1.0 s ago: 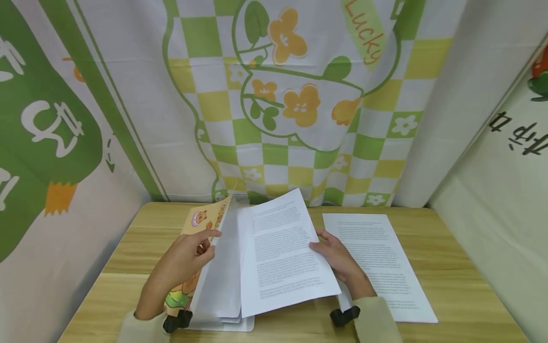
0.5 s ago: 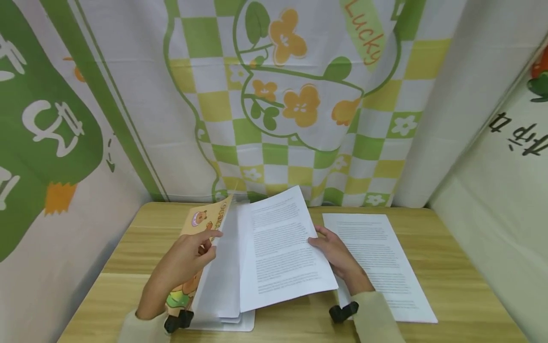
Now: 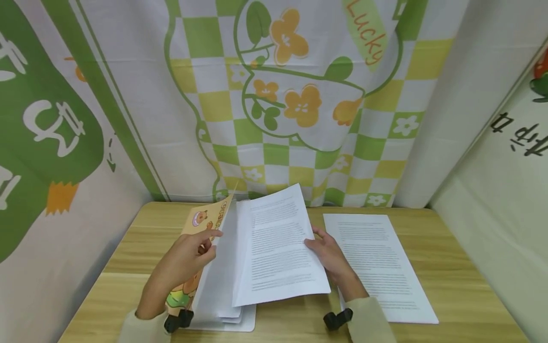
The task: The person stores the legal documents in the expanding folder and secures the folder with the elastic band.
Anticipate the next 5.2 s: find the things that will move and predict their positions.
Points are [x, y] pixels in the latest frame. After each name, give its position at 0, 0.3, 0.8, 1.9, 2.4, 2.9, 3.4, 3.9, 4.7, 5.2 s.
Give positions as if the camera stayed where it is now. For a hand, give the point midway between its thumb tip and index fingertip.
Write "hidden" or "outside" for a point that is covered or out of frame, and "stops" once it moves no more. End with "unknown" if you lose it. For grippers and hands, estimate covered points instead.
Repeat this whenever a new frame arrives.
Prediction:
white printed document: [276, 247] [268, 249] [260, 256] [253, 254] [249, 255] [244, 257] [240, 259] [235, 261] [231, 262] [228, 262]
right hand: [308, 232] [303, 237] [297, 241] [293, 243] [289, 245] [281, 244] [272, 244] [264, 246] [257, 248] [252, 250]

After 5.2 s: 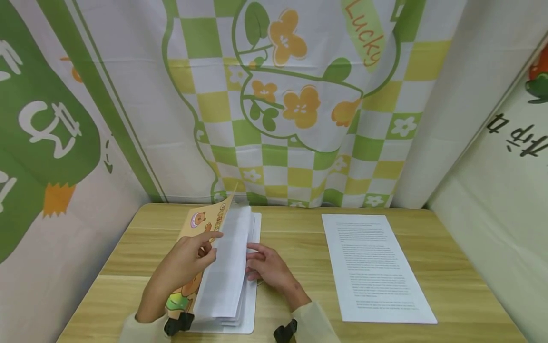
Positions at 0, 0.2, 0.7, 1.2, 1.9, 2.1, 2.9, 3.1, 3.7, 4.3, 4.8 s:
right hand: [251, 252] [250, 252] [249, 253] [249, 253] [280, 251] [304, 249] [378, 260] [391, 263] [396, 267] [392, 267] unknown

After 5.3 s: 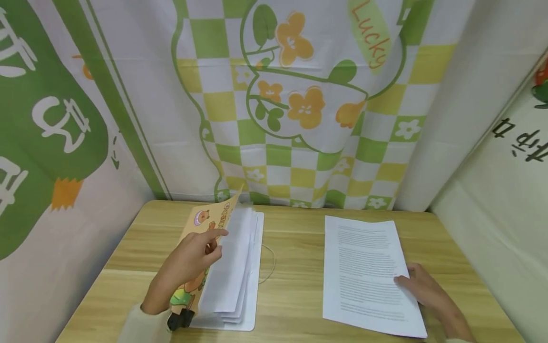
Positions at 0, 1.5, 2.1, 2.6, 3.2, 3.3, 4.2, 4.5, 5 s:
white printed document: [369, 272] [338, 270] [303, 264] [284, 262] [271, 244] [270, 245] [253, 253] [248, 254] [243, 256]
right hand: [400, 268] [374, 266] [338, 252] [318, 246] [307, 239] [305, 238] [284, 248] [277, 248] [267, 250]

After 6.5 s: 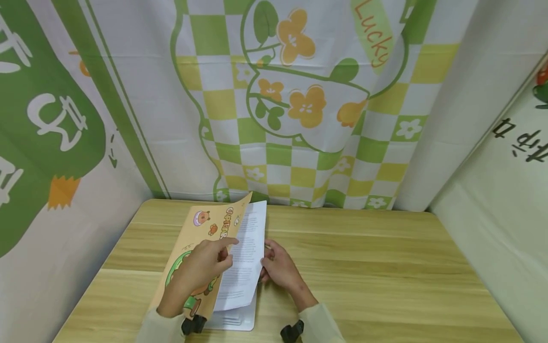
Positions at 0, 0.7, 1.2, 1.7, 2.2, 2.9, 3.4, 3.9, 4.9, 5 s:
left hand: [240, 247] [239, 247] [241, 248] [244, 252] [249, 255] [249, 267] [252, 271] [254, 272] [235, 270] [232, 270]
right hand: [265, 248] [257, 246] [251, 248] [248, 249] [250, 251] [269, 251] [274, 251] [274, 255] stops

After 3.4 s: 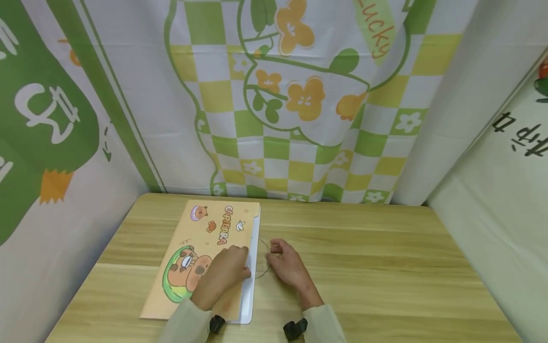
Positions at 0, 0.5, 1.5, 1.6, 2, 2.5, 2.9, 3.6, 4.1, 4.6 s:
thin elastic band loop: [269, 260] [269, 260] [269, 260] [269, 260] [269, 260] [269, 260] [269, 260] [262, 261] [252, 260] [240, 255]
left hand: [249, 265] [251, 267] [233, 265] [230, 265] [225, 264] [223, 256] stops
right hand: [272, 246] [272, 250] [273, 251] [273, 251] [273, 251] [273, 251] [272, 251] [267, 254] [255, 250] [247, 252]

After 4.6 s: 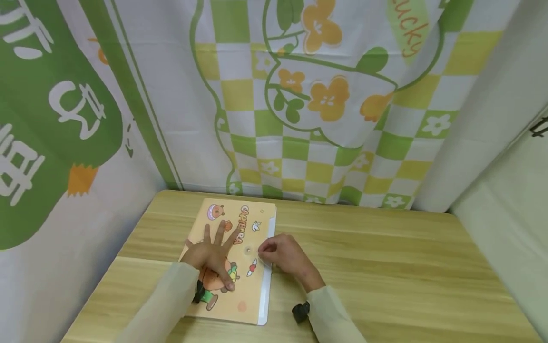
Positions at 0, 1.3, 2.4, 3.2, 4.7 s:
thin elastic band loop: [260, 256] [251, 253] [245, 251] [245, 251] [253, 253]
right hand: [263, 252] [256, 251] [252, 250] [250, 252] [259, 251]

